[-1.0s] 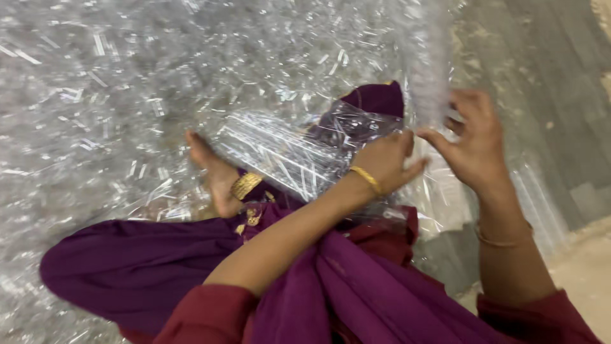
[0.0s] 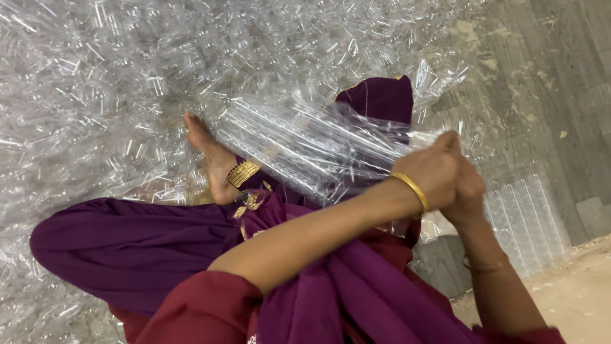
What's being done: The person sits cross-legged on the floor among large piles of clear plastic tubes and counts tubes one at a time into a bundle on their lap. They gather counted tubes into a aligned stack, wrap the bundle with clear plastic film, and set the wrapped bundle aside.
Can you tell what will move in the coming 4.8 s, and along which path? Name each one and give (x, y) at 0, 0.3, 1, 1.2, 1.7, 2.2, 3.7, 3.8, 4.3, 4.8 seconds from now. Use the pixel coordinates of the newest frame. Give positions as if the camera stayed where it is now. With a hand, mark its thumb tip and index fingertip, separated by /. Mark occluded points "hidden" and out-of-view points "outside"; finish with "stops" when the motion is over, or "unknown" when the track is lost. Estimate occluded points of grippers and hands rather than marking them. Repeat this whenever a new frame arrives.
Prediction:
clear plastic bag of stacked tubes: (320, 153) (326, 151) (315, 141) stops
short stack of clear tubes: hidden hidden hidden hidden (238, 75) (286, 85) (281, 69) (275, 66) (261, 67) (226, 88)
left hand: (446, 177)/(451, 152) (469, 186)/(489, 151) (248, 78)/(251, 58) (245, 66)/(254, 32) (243, 75)/(233, 83) (286, 80)/(285, 71) (274, 73)/(262, 54) (276, 67)/(262, 40) (255, 75)/(250, 56) (232, 113)/(207, 82)
right hand: (422, 177)/(431, 154) (372, 140)/(369, 126) (478, 83)/(468, 91) (437, 15)/(437, 10) (352, 75)/(349, 56) (308, 62)/(287, 35) (298, 34)/(293, 37) (287, 40)/(280, 44) (283, 17)/(279, 16) (267, 3)/outside

